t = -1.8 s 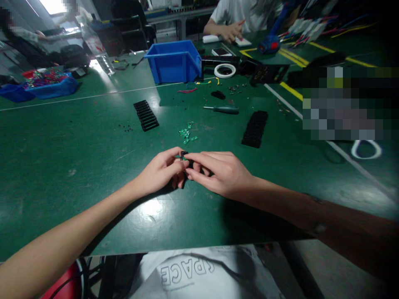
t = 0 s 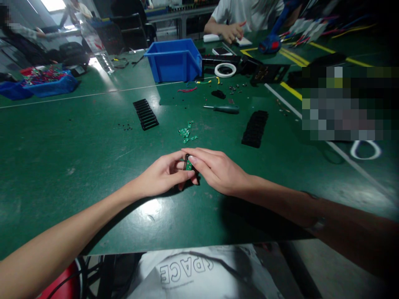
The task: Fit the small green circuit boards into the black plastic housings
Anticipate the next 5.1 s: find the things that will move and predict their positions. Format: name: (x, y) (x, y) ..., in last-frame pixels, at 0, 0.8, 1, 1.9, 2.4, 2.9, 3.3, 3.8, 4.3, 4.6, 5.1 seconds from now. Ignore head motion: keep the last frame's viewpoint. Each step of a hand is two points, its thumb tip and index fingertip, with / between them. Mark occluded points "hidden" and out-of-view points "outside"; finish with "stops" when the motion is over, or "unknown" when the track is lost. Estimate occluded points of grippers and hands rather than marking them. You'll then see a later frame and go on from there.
left hand: (198, 174)/(201, 163) (195, 170)/(199, 164) (196, 171)/(199, 164) (195, 170)/(202, 162) (195, 172)/(198, 170) stops
right hand: (192, 160)/(180, 155) (191, 159)/(179, 153) (190, 159)/(178, 152) (189, 158)/(182, 165) (190, 160)/(178, 154) (190, 161)/(176, 154) (189, 161)/(175, 154) (189, 160)/(175, 157) stops

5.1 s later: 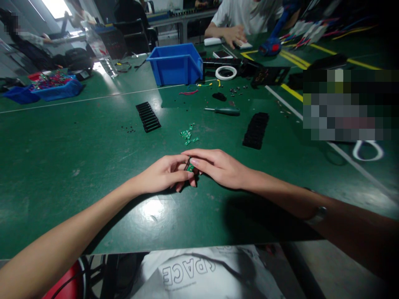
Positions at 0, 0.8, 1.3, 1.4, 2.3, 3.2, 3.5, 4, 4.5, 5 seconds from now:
small green circuit board: (191, 168) (193, 172) (195, 174) (195, 174) (198, 174) (201, 179) stops
black plastic housing: (190, 166) (193, 169) (194, 171) (194, 171) (198, 170) (203, 177) (201, 177) stops
left hand: (196, 174)/(198, 172) (198, 181)/(206, 174) (199, 185)/(206, 179) (197, 187)/(204, 181) (197, 180)/(207, 176) (202, 184)/(210, 175) (200, 184)/(208, 173) (200, 182)/(212, 172) (200, 182)/(213, 173) (200, 182)/(212, 178)
right hand: (192, 162)/(178, 159) (192, 179)/(178, 164) (193, 182)/(181, 173) (194, 181)/(181, 171) (198, 181)/(181, 168) (202, 187)/(189, 181) (201, 186)/(182, 176) (199, 182)/(177, 158) stops

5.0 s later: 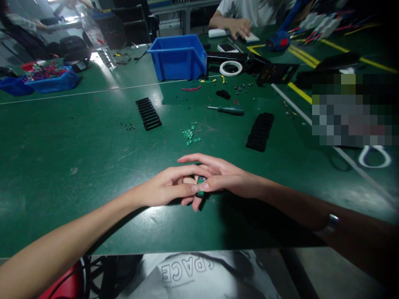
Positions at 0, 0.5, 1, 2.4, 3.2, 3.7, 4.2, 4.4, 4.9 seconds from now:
small green circuit board: (201, 183) (200, 183) (200, 182) (196, 168) (193, 164) stops
black plastic housing: (201, 183) (201, 183) (200, 184) (195, 167) (192, 164) stops
left hand: (202, 188)/(215, 183) (203, 187)/(210, 185) (202, 187)/(210, 184) (198, 171)/(206, 160) (196, 168)/(203, 159) (195, 168)/(202, 156) (200, 173)/(203, 156) (200, 174)/(202, 156) (200, 173)/(201, 160)
right hand: (200, 190)/(179, 163) (200, 187)/(180, 161) (200, 187)/(181, 162) (198, 162)/(188, 150) (196, 161)/(183, 150) (196, 160)/(186, 146) (196, 160)/(187, 147) stops

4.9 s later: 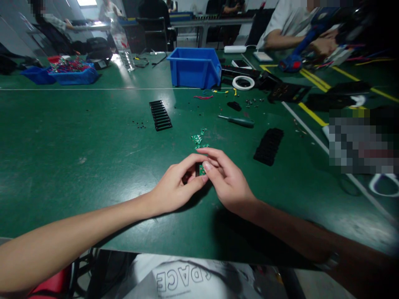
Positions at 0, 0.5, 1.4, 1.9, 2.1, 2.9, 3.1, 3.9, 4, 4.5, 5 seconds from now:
left hand: (209, 177)/(211, 164) (207, 176)/(212, 164) (209, 177)/(212, 163) (200, 163)/(204, 159) (200, 162)/(202, 158) (202, 163)/(205, 161) (200, 161)/(205, 160) (204, 179)/(207, 168) stops
right hand: (204, 164)/(197, 151) (204, 164)/(198, 151) (204, 163)/(198, 151) (204, 165)/(197, 152) (204, 165)/(197, 152) (205, 165)/(197, 154) (206, 163)/(198, 153) (207, 161)/(198, 160) (206, 160)/(197, 160) (206, 161)/(197, 161) (207, 162)/(197, 163)

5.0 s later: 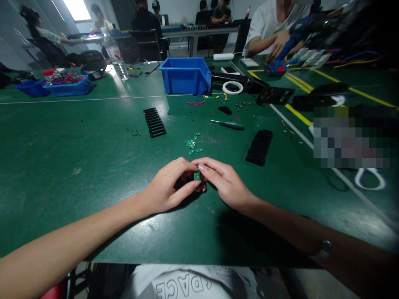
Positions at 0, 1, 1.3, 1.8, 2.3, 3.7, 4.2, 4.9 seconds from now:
right hand: (198, 166)/(190, 168) (195, 178)/(188, 165) (195, 179)/(189, 165) (193, 179)/(187, 164) (193, 180)/(187, 169) (193, 177)/(185, 167) (198, 166)/(187, 163) (195, 168)/(186, 163)

